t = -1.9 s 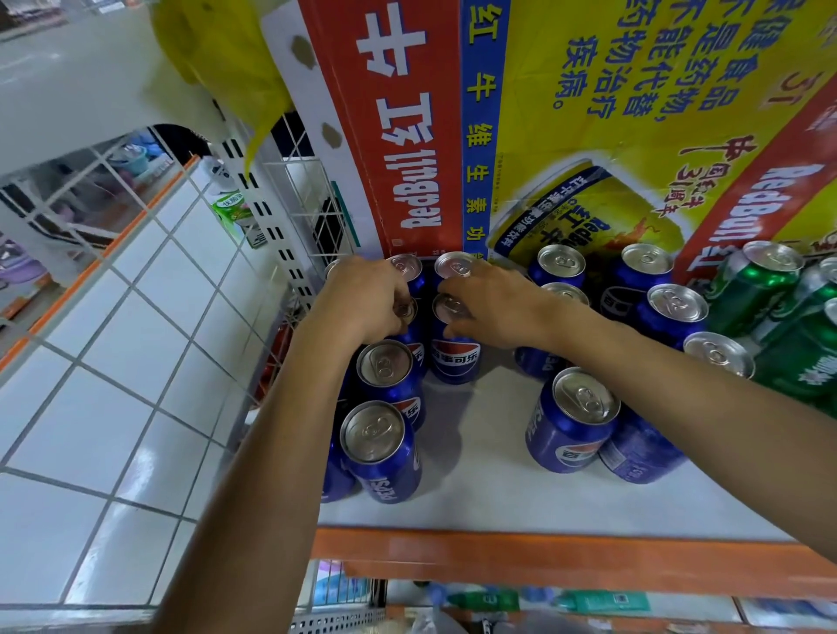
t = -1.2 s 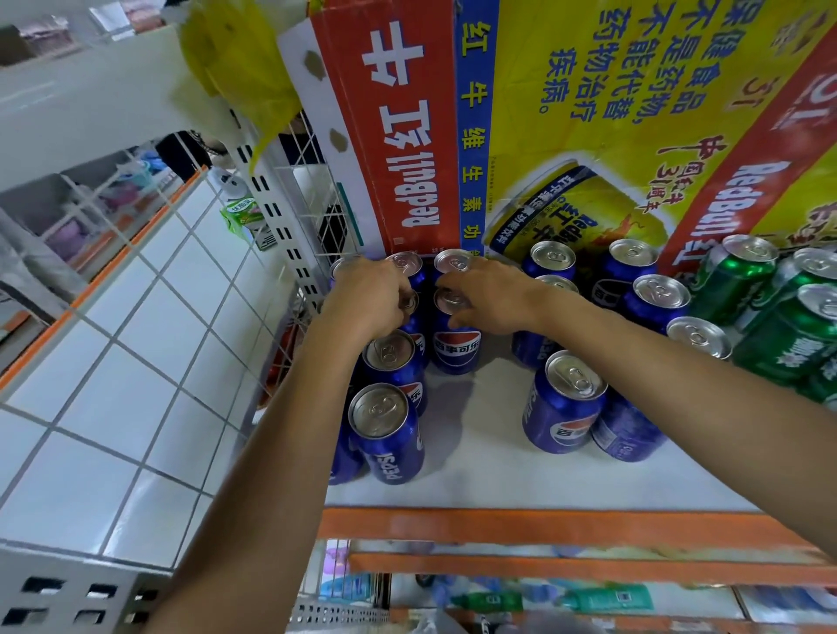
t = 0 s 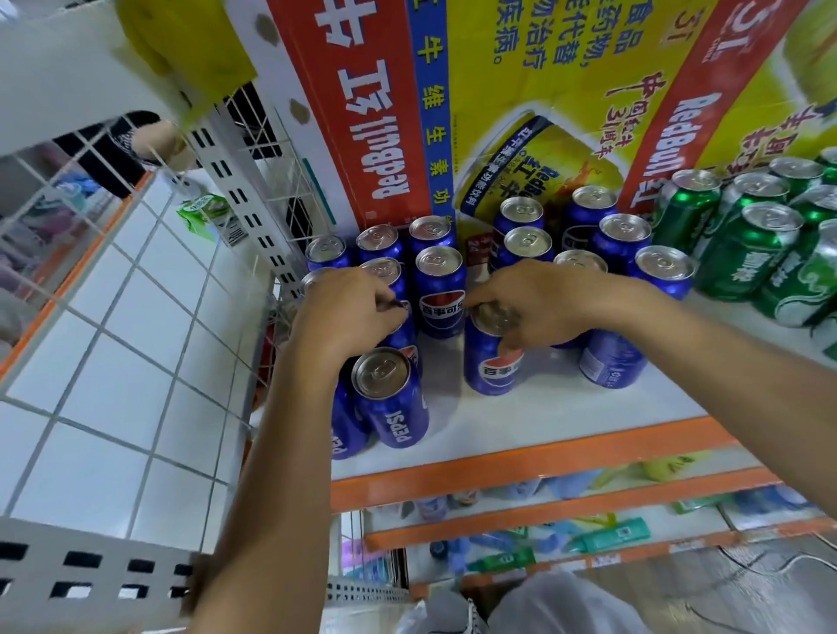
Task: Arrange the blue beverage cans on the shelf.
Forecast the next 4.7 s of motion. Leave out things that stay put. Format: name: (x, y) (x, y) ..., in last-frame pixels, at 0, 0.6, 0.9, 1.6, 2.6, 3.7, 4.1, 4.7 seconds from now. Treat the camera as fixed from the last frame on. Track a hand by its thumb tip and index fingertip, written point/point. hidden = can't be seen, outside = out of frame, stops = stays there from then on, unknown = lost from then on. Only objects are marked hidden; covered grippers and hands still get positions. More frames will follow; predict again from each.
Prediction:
blue Pepsi can: (493, 348) (446, 337) (446, 335) (448, 318) stops
blue Pepsi can: (613, 356) (613, 356) (613, 356) (613, 356) (621, 359) (467, 388) (457, 384) (454, 384)
left hand: (405, 309)/(388, 308) (404, 313)/(394, 300) (405, 316)/(395, 298) (401, 322)/(395, 303) (494, 360)/(480, 324) (417, 374)/(412, 344) (416, 366)/(411, 341) (413, 323)/(407, 302)
right hand: (493, 349)/(456, 309) (434, 329)/(416, 286) (429, 331)/(412, 281) (467, 320)/(455, 275) (608, 371)/(574, 308) (474, 398)/(443, 340) (466, 397)/(446, 344) (466, 357)/(451, 305)

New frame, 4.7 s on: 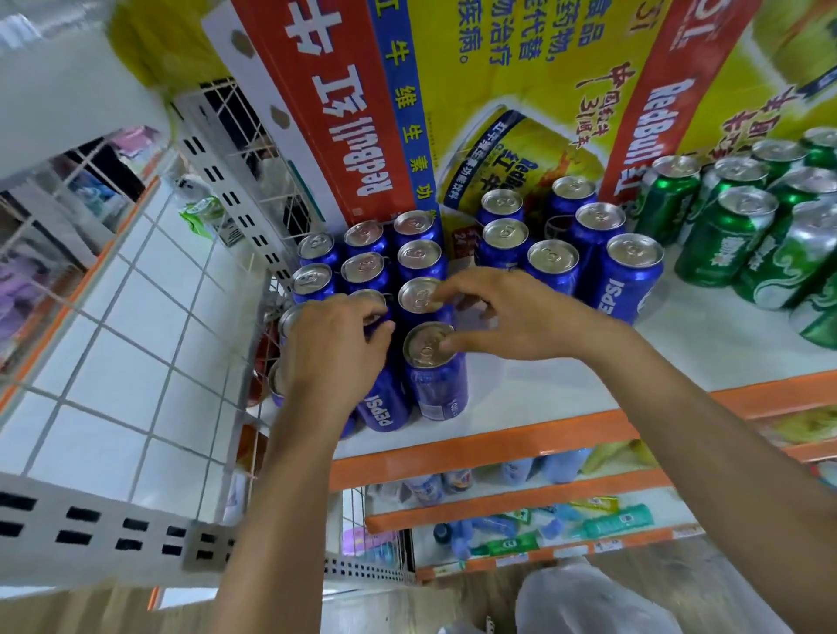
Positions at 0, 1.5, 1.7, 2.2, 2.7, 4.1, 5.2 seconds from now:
blue Pepsi can: (501, 208) hidden hidden (460, 232) (462, 229) (465, 225) (457, 221)
blue Pepsi can: (502, 246) (502, 246) (502, 246) (502, 246) (502, 246) (503, 262) (488, 262)
left hand: (389, 312)/(385, 293) (436, 220)/(423, 214) (435, 225)/(420, 219) (435, 226)/(422, 214) (436, 227)/(426, 206) (439, 226)/(426, 221) (450, 252)/(429, 243)
right hand: (435, 342)/(424, 294) (473, 208)/(476, 189) (475, 217)/(472, 199) (461, 232)/(440, 203) (452, 225)/(455, 192) (471, 245)/(483, 228) (456, 228)/(461, 208)

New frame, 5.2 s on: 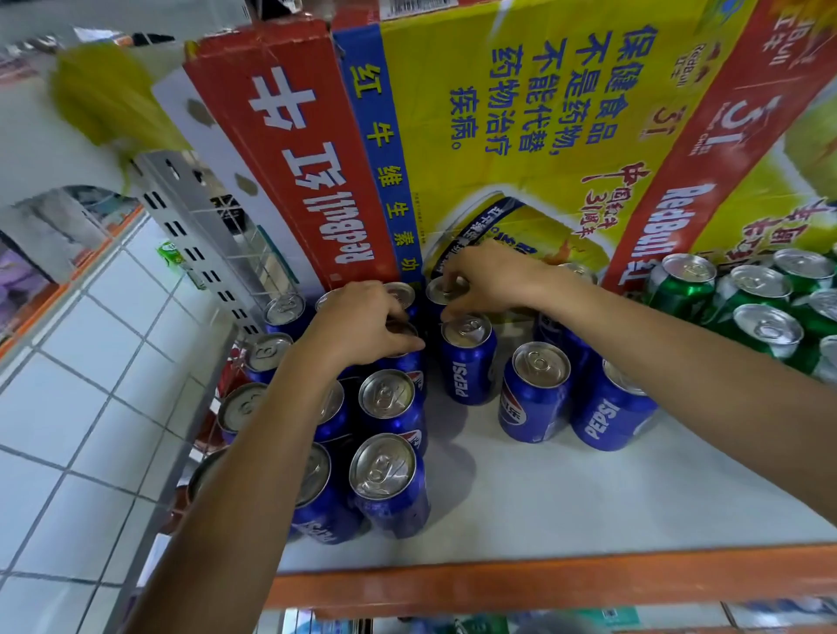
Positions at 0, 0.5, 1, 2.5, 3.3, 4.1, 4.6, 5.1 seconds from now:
blue Pepsi can: (467, 358) (467, 358) (466, 362) (455, 362) (457, 344) stops
blue Pepsi can: (534, 391) (534, 391) (534, 391) (534, 391) (501, 412) (456, 413) (458, 413) (462, 409)
left hand: (426, 342)/(407, 325) (425, 341)/(407, 322) (426, 341)/(412, 327) (422, 340)/(406, 332) (415, 393)/(407, 360) (418, 413)/(409, 355) (417, 410)/(409, 353) (563, 376)/(556, 321)
right hand: (438, 313)/(448, 287) (429, 305)/(469, 289) (471, 362)/(430, 320) (435, 350)/(457, 315) (508, 425)/(466, 385) (454, 418)/(434, 362) (461, 419)/(435, 368) (602, 364)/(577, 326)

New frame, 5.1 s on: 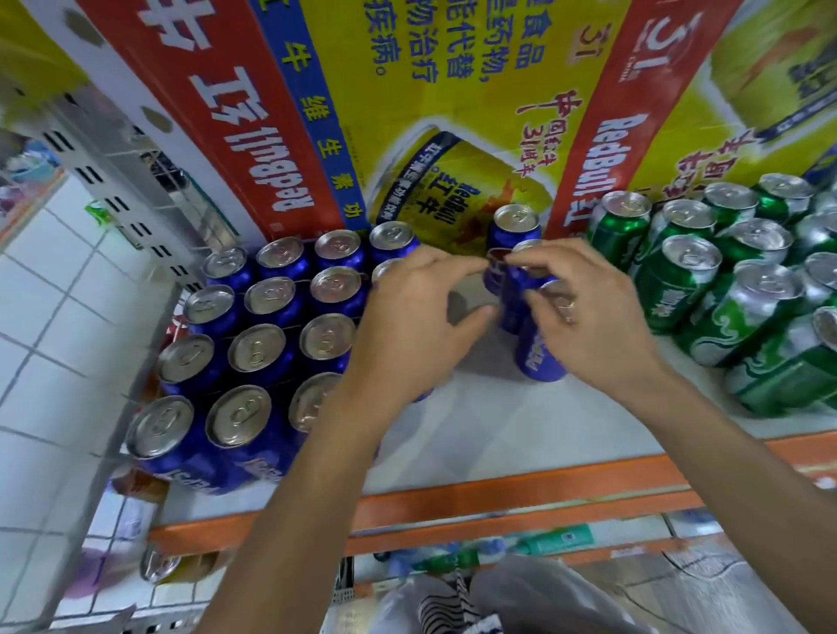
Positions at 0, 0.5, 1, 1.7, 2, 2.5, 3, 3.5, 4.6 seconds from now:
blue Pepsi can: (547, 335) (584, 328) (528, 393) (405, 416) stops
blue Pepsi can: (511, 237) (511, 237) (511, 237) (511, 237) (511, 237) (511, 237) (511, 237) (514, 234) (453, 249)
left hand: (493, 305)/(487, 252) (593, 337)/(564, 273) (533, 417)/(537, 341) (404, 429)/(404, 381) (402, 422)/(405, 377) (407, 417)/(406, 377) (459, 293)/(453, 267) (465, 244)/(460, 205) (410, 226)/(412, 218)
right hand: (532, 293)/(509, 257) (567, 371)/(562, 306) (517, 432)/(487, 360) (406, 460)/(413, 372) (406, 451)/(421, 378) (405, 455)/(418, 376) (535, 320)/(559, 287) (501, 222)/(526, 204) (451, 254)/(448, 207)

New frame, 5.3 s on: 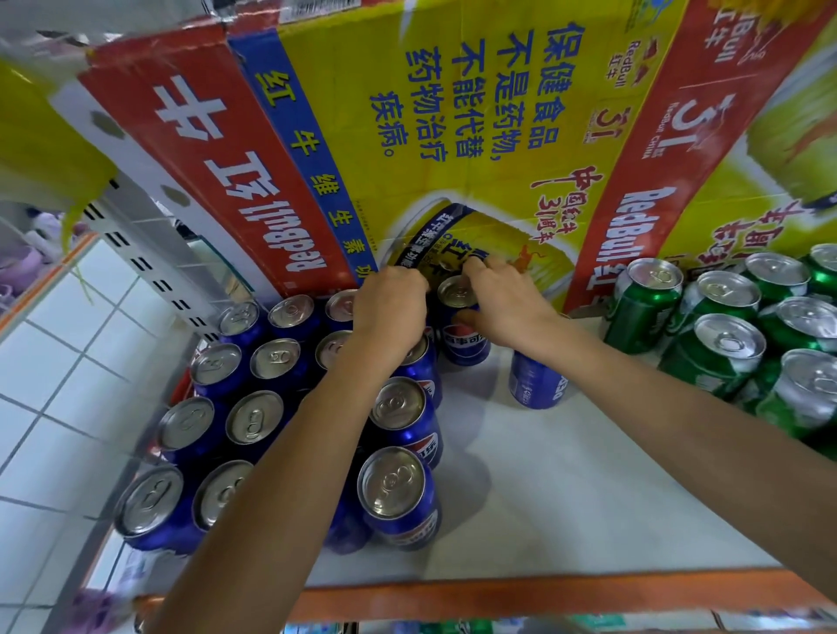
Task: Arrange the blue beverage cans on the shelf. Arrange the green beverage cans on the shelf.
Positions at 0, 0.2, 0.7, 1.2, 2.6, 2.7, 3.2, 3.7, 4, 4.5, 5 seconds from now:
blue Pepsi can: (462, 320) (462, 320) (465, 321) (466, 304) stops
blue Pepsi can: (539, 375) (539, 375) (539, 375) (545, 365) (476, 372) (475, 373) (472, 371) (472, 369) (473, 368) (465, 366) (465, 366)
left hand: (409, 286)/(419, 281) (413, 286)/(421, 283) (412, 292)/(423, 284) (523, 339)/(523, 293) (462, 361)/(461, 355) (461, 361)/(460, 354) (465, 361)/(461, 357) (465, 356)/(460, 353) (461, 355)/(460, 352) (514, 340)/(509, 320) (656, 318)/(637, 270)
right hand: (459, 311)/(464, 270) (458, 314)/(470, 281) (473, 302)/(481, 289) (545, 394)/(544, 334) (466, 410)/(487, 348) (469, 413)/(484, 349) (497, 363)/(475, 310) (476, 407)/(477, 353) (476, 404)/(482, 353) (535, 374)/(541, 334) (731, 282)/(698, 263)

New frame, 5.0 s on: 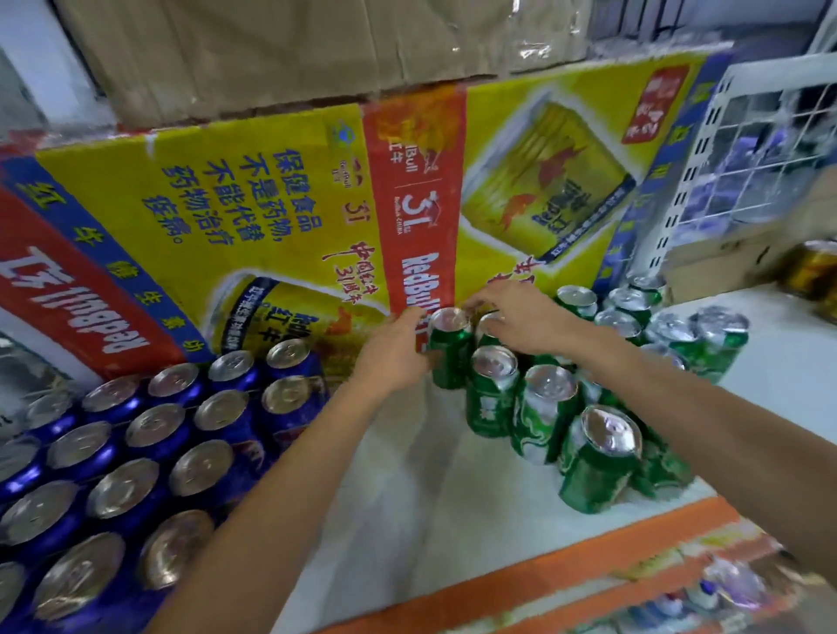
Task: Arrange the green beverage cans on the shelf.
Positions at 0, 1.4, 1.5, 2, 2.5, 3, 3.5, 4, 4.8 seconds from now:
green Sprite can: (450, 346) (448, 343) (448, 339) (455, 334) (461, 328) (472, 321) (482, 307) stops
green Sprite can: (492, 390) (492, 390) (492, 390) (492, 390) (492, 390) (492, 390) (490, 388) (461, 387) (460, 384)
left hand: (445, 353)/(431, 317) (457, 386)/(439, 355) (463, 385)/(430, 354) (450, 391)/(425, 352) (450, 388)/(428, 356) (461, 374)/(434, 341) (458, 376)/(425, 347) (482, 419)/(443, 377) (475, 414)/(450, 381)
right hand: (486, 318)/(468, 307) (456, 333)/(446, 317) (454, 330)/(438, 306) (456, 338)/(438, 306) (454, 331)/(455, 314) (467, 339)/(459, 311) (469, 349)/(455, 326) (477, 387)/(441, 349) (472, 374)/(436, 340)

